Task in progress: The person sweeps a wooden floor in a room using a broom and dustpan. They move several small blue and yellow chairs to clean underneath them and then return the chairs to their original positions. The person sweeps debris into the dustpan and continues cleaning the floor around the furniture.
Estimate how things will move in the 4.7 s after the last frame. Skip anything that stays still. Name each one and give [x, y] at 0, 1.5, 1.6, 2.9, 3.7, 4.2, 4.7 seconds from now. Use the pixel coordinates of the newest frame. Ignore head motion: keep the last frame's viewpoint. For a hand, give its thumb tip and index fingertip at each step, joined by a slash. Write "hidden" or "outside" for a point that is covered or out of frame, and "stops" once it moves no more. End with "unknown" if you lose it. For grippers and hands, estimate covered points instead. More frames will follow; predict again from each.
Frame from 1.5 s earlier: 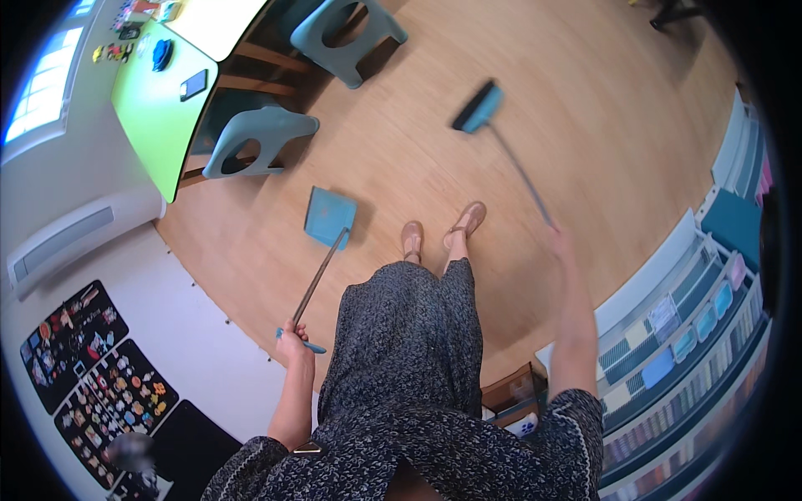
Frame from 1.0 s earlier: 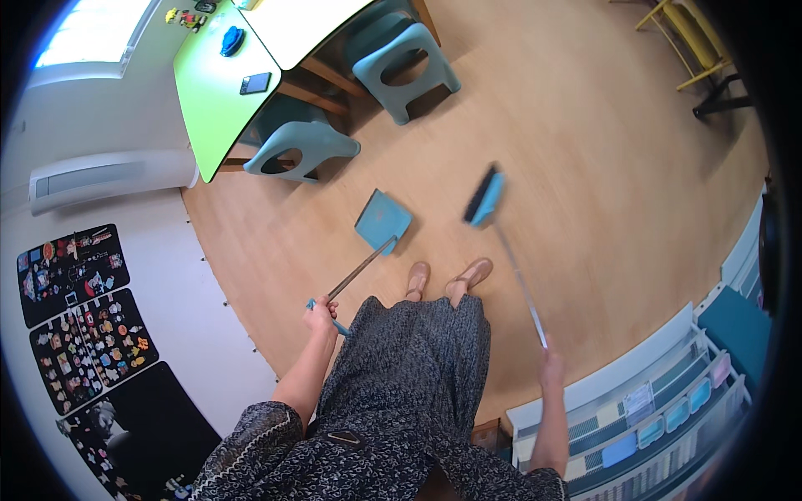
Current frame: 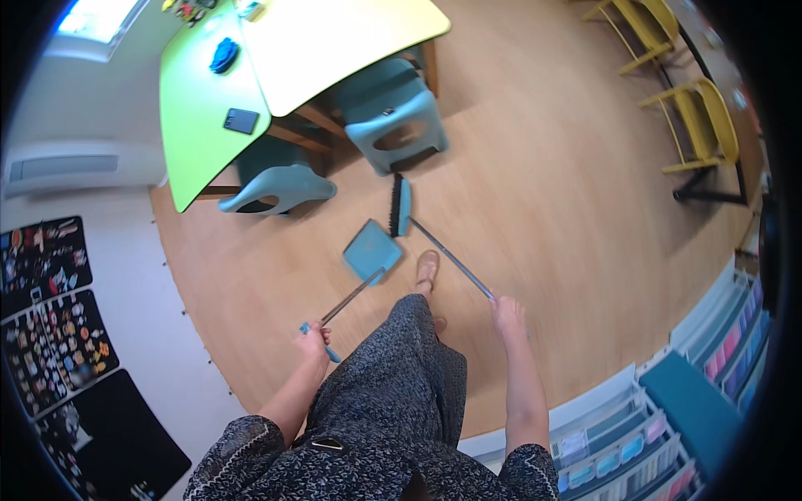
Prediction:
blue broom with black bristles: [426, 234] [620, 178] [618, 168] [488, 28] [518, 1] outside outside
blue long-handled dustpan: [372, 253] [500, 157] [504, 155] [564, 163] stops
left hand: [319, 323]/[320, 324] [492, 195]/[482, 198] [500, 191]/[490, 193] [453, 26]/[449, 24] outside outside outside
right hand: [495, 303]/[496, 294] [636, 252]/[636, 252] [635, 248]/[636, 246] [567, 73]/[563, 69] [595, 23]/[596, 21] outside outside

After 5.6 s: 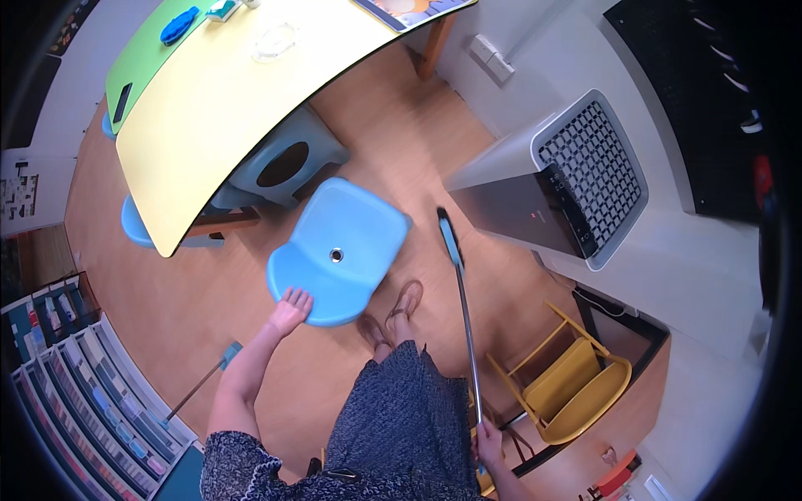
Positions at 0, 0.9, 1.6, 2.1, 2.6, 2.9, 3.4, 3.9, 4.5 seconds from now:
blue broom with black bristles: [464, 301] [395, 79] [421, 133] [402, 196] [376, 95] [365, 143] [368, 121] [313, 134] [291, 127]
small blue plastic chair: [337, 254] [293, 364] stops
small blue plastic chair with sticker: [286, 160] [286, 160] [296, 170] [305, 224] [339, 266] [362, 285] [373, 293] [374, 289] [384, 292]
left hand: [303, 309]/[310, 297] [306, 333]/[289, 317] [247, 180]/[266, 174] [291, 275]/[299, 275] [327, 333]/[329, 334] [350, 357]/[352, 361] [352, 375]/[349, 376] [354, 374]/[349, 375] [360, 378]/[358, 378]
right hand: [480, 424]/[476, 416] [403, 96]/[404, 87] [460, 221]/[462, 202] [459, 290]/[457, 269] [378, 100]/[381, 101] [426, 179]/[417, 166] [403, 155]/[401, 148] [386, 146]/[371, 137] [335, 133]/[335, 126]

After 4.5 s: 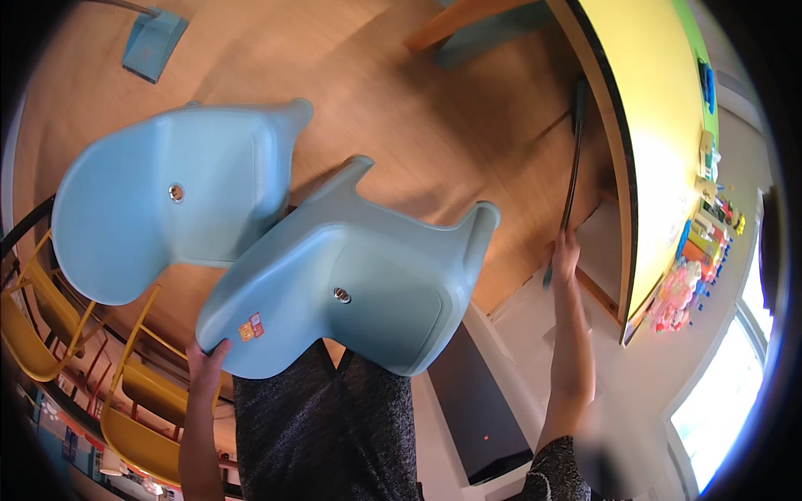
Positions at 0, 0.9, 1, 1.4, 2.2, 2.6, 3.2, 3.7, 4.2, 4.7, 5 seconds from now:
blue broom with black bristles: [575, 163] [518, 192] [517, 190] [511, 212] [544, 288] [480, 314] [507, 344] [459, 333] [392, 393] [380, 401] [377, 392]
small blue plastic chair with sticker: [345, 288] [345, 280] [347, 279] [338, 284] [329, 279] [337, 254] [346, 258] [373, 228] [432, 186] [535, 235] [554, 255]
left hand: [228, 339]/[220, 327] [231, 329]/[225, 317] [234, 329]/[227, 316] [227, 332]/[221, 317] [220, 330]/[216, 316] [227, 314]/[224, 301] [244, 313]/[237, 295] [304, 317]/[296, 295] [437, 291]/[417, 267] [557, 324]/[541, 304] [587, 311]/[576, 298]
right hand: [563, 235]/[563, 225] [546, 356]/[551, 331] [538, 350]/[543, 325] [570, 369]/[571, 344] [509, 397]/[517, 381] [457, 411]/[465, 394] [472, 356]/[472, 348] [406, 423]/[420, 408] [368, 480]/[376, 467] [352, 488]/[359, 475] [352, 487]/[353, 477]

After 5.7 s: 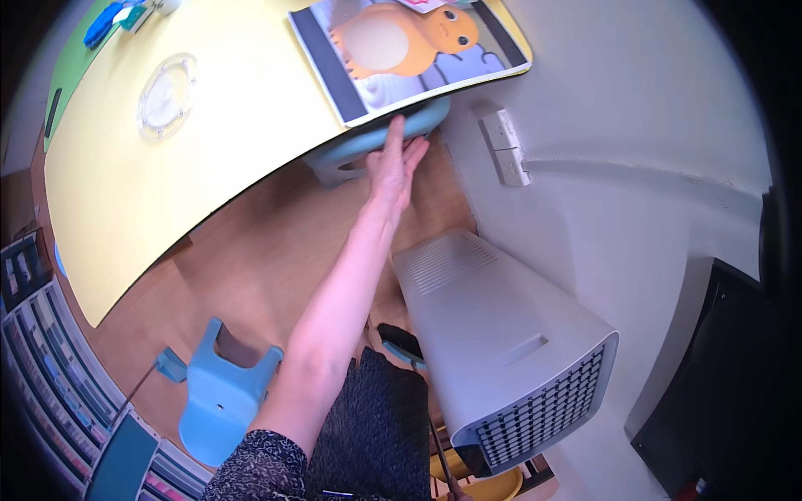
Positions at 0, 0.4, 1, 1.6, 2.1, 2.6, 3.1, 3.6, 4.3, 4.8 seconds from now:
blue broom with black bristles: [407, 353] [397, 349] [249, 287] [266, 379] [211, 332] [342, 403] [409, 420] [411, 402] [435, 413] [410, 408]
small blue plastic chair: [223, 401] [223, 401] [223, 401] [229, 399] [215, 406] [214, 398] [219, 352] [227, 224] [245, 200] [251, 183]
left hand: [396, 119]/[404, 125] [372, 232]/[382, 220] [188, 446]/[170, 445] [219, 442]/[225, 437] [208, 448]/[210, 442] [199, 441]/[205, 434] [193, 428]/[203, 412] [198, 285]/[210, 268] [185, 229]/[204, 213] [240, 372]/[252, 374]
right hand: [448, 484]/[452, 469] [445, 485]/[450, 470] [330, 389]/[325, 371] [342, 458]/[329, 443] [298, 395]/[283, 380] [408, 493]/[405, 482] [401, 498]/[413, 488] [403, 488]/[415, 477] [405, 494]/[417, 483] [378, 459]/[387, 450]

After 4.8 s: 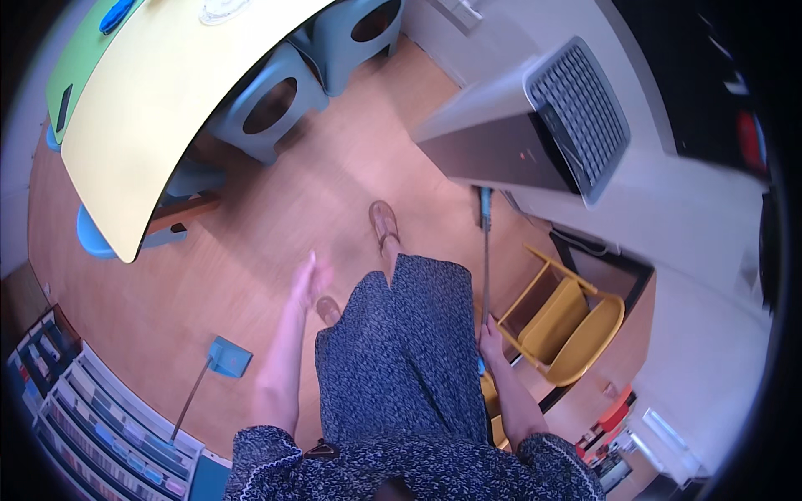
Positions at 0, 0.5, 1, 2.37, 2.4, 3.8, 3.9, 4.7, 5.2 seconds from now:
blue broom with black bristles: [486, 250] [456, 310] [470, 318] [383, 312] [355, 320] [413, 366] [425, 370] [426, 357] [430, 406]
left hand: [308, 254]/[320, 261] [266, 426]/[272, 427] [283, 451]/[280, 451] [282, 467]/[283, 465] [281, 470]/[281, 469] [261, 458]/[262, 458] [262, 459]/[263, 458] [304, 442]/[300, 437] [477, 395]/[476, 384]
right hand: [480, 327]/[484, 313] [447, 374]/[454, 361] [425, 360]/[434, 351] [374, 361]/[378, 349] [360, 373]/[364, 361] [389, 405]/[400, 394] [397, 398]/[403, 389] [404, 415]/[405, 405] [406, 451]/[400, 450]

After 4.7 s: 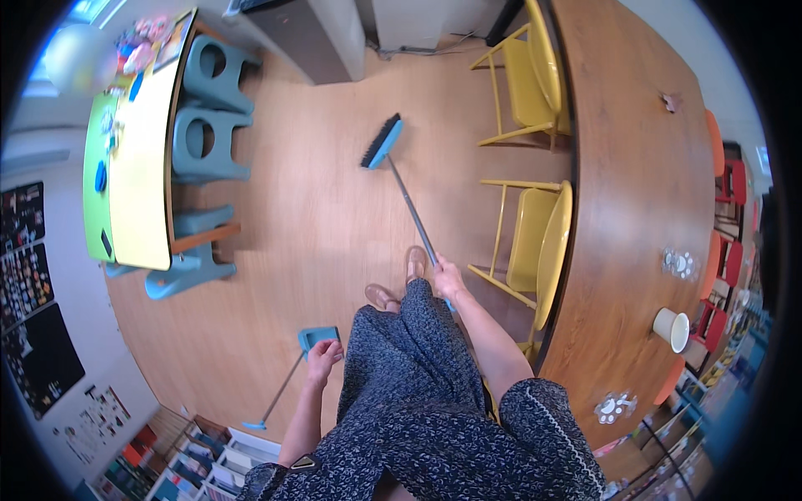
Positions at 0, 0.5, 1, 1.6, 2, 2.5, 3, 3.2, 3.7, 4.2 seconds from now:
blue broom with black bristles: [402, 188] [479, 248] [463, 291] [444, 291] [453, 293] [465, 238] [464, 93] [471, 67] [490, 20] [489, 26]
yellow folding chair: [529, 78] [529, 78] [536, 62] [495, 82] [383, 106] [293, 172] [278, 183] [274, 179] [278, 152] [278, 152]
left hand: [336, 341]/[338, 341] [428, 160]/[425, 155] [550, 56]/[538, 55] [454, 59]/[449, 56] [303, 103]/[297, 106] [225, 229]/[222, 236] [223, 243]/[217, 246] [233, 246]/[227, 244] [300, 201]/[277, 205] [315, 163]/[296, 166]
right hand: [437, 265]/[437, 257] [489, 320]/[484, 323] [440, 377]/[443, 377] [416, 369]/[419, 368] [431, 375]/[437, 371] [463, 335]/[470, 324] [499, 171]/[502, 159] [511, 123]/[510, 115] [535, 53]/[531, 51] [521, 57]/[519, 63]

